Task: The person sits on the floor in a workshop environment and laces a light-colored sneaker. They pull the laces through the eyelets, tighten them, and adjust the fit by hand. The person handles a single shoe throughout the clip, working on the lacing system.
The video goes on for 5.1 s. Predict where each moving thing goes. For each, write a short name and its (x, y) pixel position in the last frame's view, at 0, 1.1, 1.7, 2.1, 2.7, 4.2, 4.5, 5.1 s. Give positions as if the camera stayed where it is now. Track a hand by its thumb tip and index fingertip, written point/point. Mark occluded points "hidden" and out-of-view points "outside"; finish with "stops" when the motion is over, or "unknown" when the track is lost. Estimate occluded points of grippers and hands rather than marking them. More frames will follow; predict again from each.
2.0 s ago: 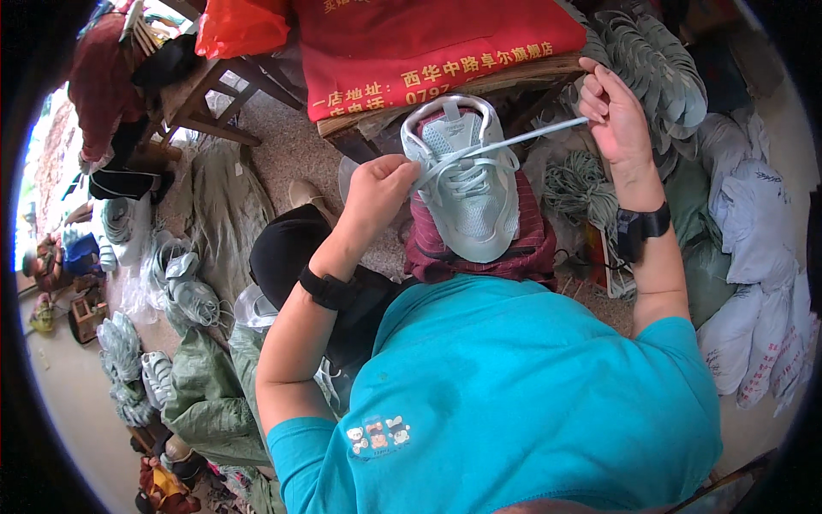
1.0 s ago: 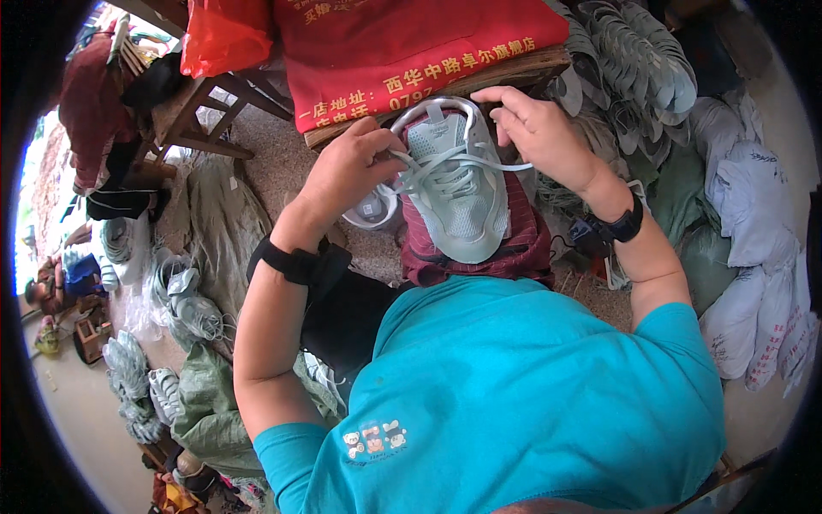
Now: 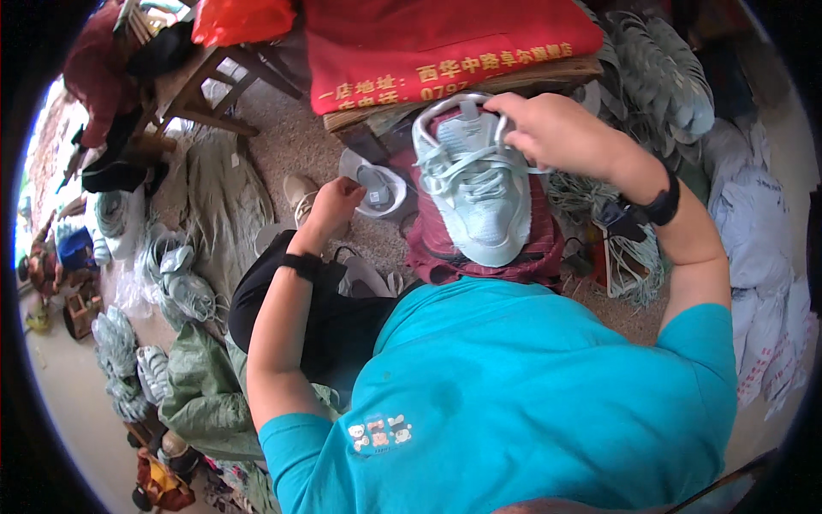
pale mint sneaker upper: (475, 182) (477, 177) (480, 178) (482, 181) (507, 213) hidden hidden hidden
pale mint shoelace: (473, 162) (486, 161) (484, 159) (487, 162) (507, 195) hidden hidden hidden
pale mint sneaker upper: (378, 189) (391, 193) (274, 200) (319, 137) (344, 89) (491, 177) (467, 172) (473, 172)
left hand: (361, 190)/(355, 192) (365, 191)/(361, 196) (239, 206)/(249, 193) (264, 174)/(273, 149) (342, 133)/(342, 140) (478, 123)/(455, 98) (450, 118)/(436, 94) (444, 124)/(424, 98)
right hand: (510, 136)/(486, 103) (533, 154)/(524, 139) (469, 80)/(471, 86) (497, 135)/(504, 126) (461, 30)/(437, 78) (498, 98)/(481, 73) (509, 126)/(497, 100) (588, 205)/(593, 208)

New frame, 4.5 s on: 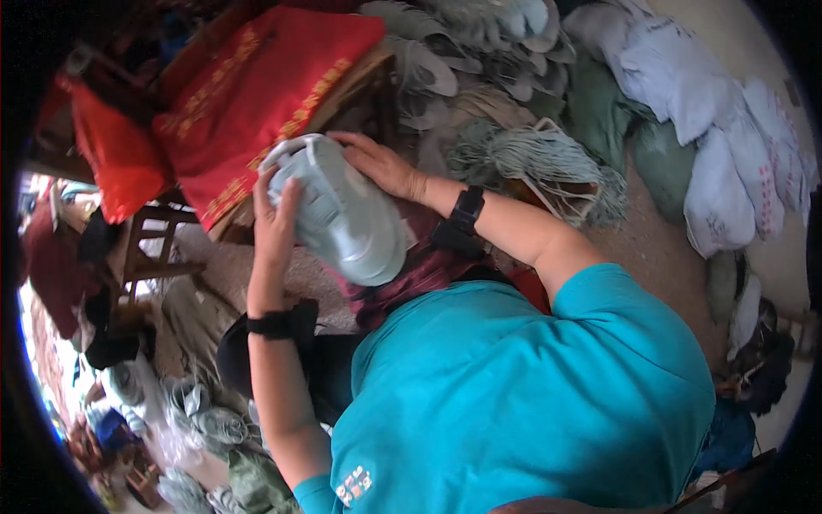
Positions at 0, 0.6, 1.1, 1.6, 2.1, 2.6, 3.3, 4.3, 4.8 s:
pale mint shoelace: hidden hidden (397, 167) (392, 188) (356, 242) (348, 203) (344, 214) (326, 218) (335, 218)
left hand: (290, 180)/(280, 167) (286, 188)/(273, 176) (380, 219)/(342, 163) (332, 272)/(336, 266) (359, 247)/(371, 258) (335, 234)/(336, 218) (339, 231)/(335, 216) (292, 242)/(288, 236) (189, 414)/(184, 407)
right hand: (347, 153)/(334, 138) (503, 167)/(511, 166) (413, 168)/(409, 166) (452, 115)/(454, 114) (368, 231)/(359, 225) (362, 191)/(361, 185) (351, 210)/(354, 200) (351, 214)/(341, 202) (428, 175)/(426, 167)

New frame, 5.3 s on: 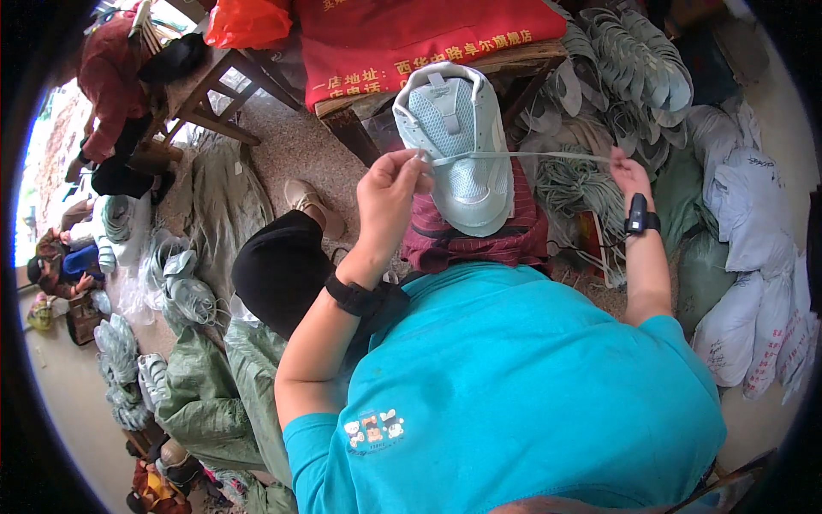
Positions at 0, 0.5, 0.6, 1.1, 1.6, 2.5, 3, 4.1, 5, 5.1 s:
left hand: (417, 159)/(421, 151) (431, 168)/(427, 181) (432, 164)/(424, 175) (428, 173)/(437, 144) (430, 170)/(422, 161) (450, 123)/(461, 124) (462, 140)/(477, 148) (464, 149)/(476, 141) (466, 145)/(472, 136) (468, 141)/(472, 133)
right hand: (620, 159)/(615, 149) (593, 170)/(586, 173) (563, 153)/(555, 148) (519, 147)/(508, 130) (511, 157)/(494, 136) (497, 150)/(500, 147) (496, 151)/(499, 143) (490, 155)/(500, 152) (494, 145)/(484, 123) (492, 146)/(487, 125)

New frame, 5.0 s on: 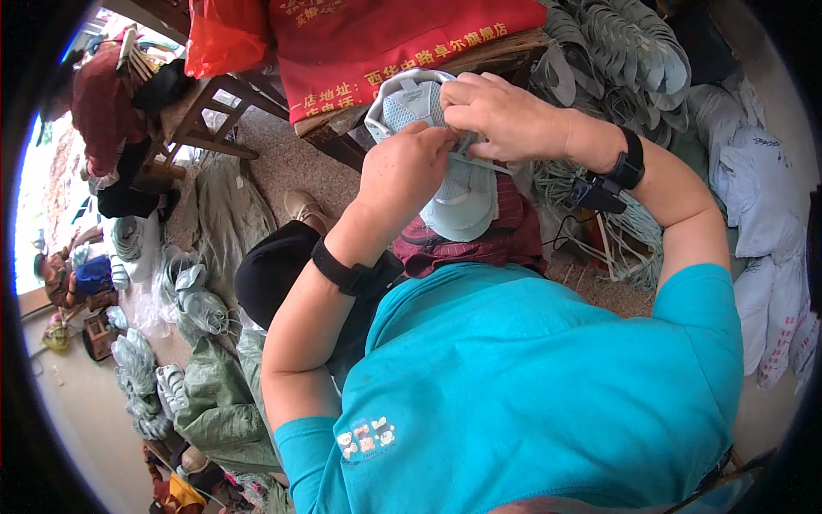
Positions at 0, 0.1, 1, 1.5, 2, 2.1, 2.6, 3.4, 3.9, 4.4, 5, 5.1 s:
pale mint sneaker upper: (447, 159) (447, 160) (434, 164) (412, 186) (412, 186) (412, 186) (412, 186) (436, 144) (442, 145) (421, 160) (432, 158) (432, 158)
pale mint shoelace: (470, 158) (470, 158) (439, 158) (408, 173) (412, 164) (414, 152) (423, 120) (374, 95) (337, 53) (370, 153) (359, 175) (361, 170)
left hand: (445, 151)/(452, 141) (448, 147)/(452, 138) (419, 107)/(415, 96) (370, 123)/(390, 110) (402, 126)/(387, 99) (413, 136)/(395, 106) (471, 247)/(477, 260) (359, 109)/(387, 138) (235, 57)/(223, 171) (239, 93)/(260, 157) (163, 174)/(175, 199) (160, 176)/(174, 204)
right hand: (476, 148)/(462, 127) (474, 150)/(465, 129) (471, 145)/(472, 129) (431, 126)/(417, 135) (401, 120)/(390, 120) (384, 97)/(368, 92) unknown

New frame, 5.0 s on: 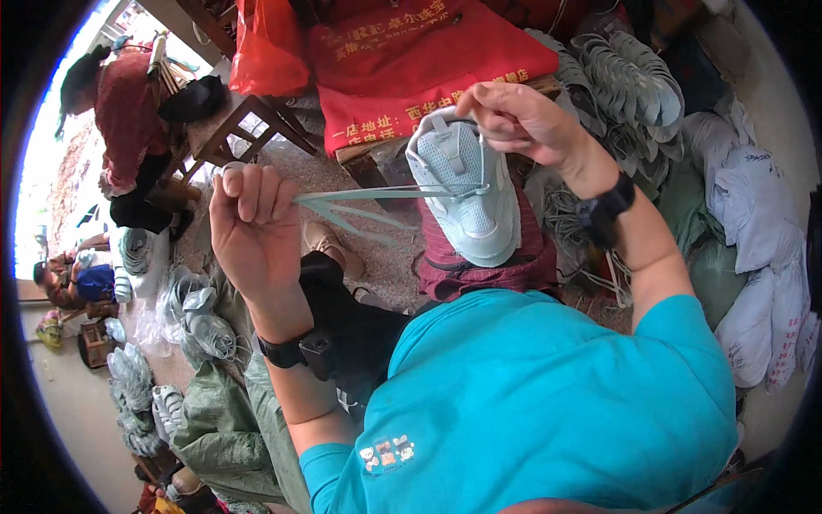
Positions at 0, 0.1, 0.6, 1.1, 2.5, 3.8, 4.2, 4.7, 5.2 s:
pale mint shoelace: (417, 191) (416, 189) (414, 165) (458, 187) (464, 188) (457, 190) (451, 194) (456, 140) (470, 177)
left hand: (219, 169)/(233, 193) (218, 169)/(234, 198) (202, 199)/(215, 211) (177, 271)/(180, 276) (438, 193)/(445, 210) (449, 173)/(451, 184) (407, 123)/(418, 132) (461, 144)/(484, 143) (197, 82)/(377, 127)
right hand: (477, 104)/(457, 118) (457, 134)/(443, 139) (481, 115)/(468, 118) (650, 119)/(644, 108) (490, 176)/(492, 169) (456, 171)/(462, 178) (426, 168)/(428, 170) outside/(354, 23) (427, 76)/(408, 87)

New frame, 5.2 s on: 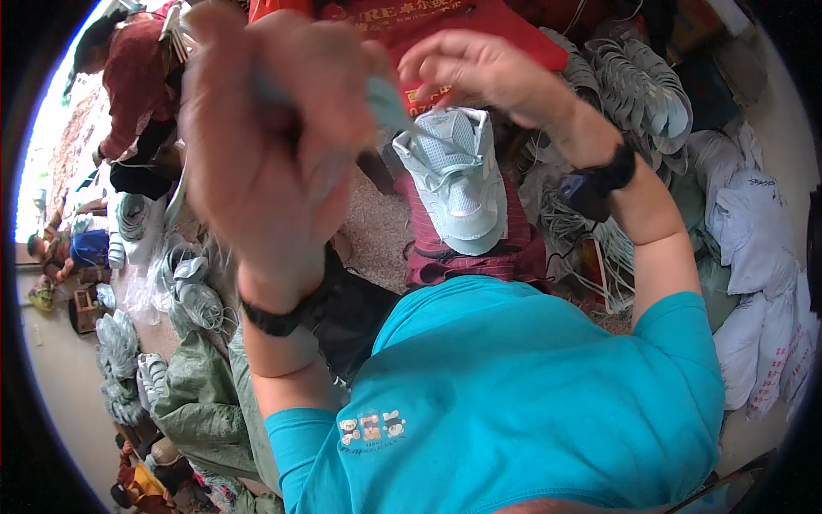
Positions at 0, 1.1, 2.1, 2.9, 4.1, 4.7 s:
pale mint shoelace: (443, 152) (447, 161) (470, 156) (458, 164) (448, 171) (434, 164)
left hand: (194, 50)/(354, 98) (196, 190)/(211, 176) (436, 194)/(436, 181) (212, 172)/(223, 160) (423, 198)/(415, 190) (224, 189)/(236, 184)
right hand: (427, 61)/(409, 72) (629, 58)/(616, 59) (646, 83)/(632, 79) (579, 97)/(570, 85) (474, 157)/(471, 151) (475, 155)/(473, 137)

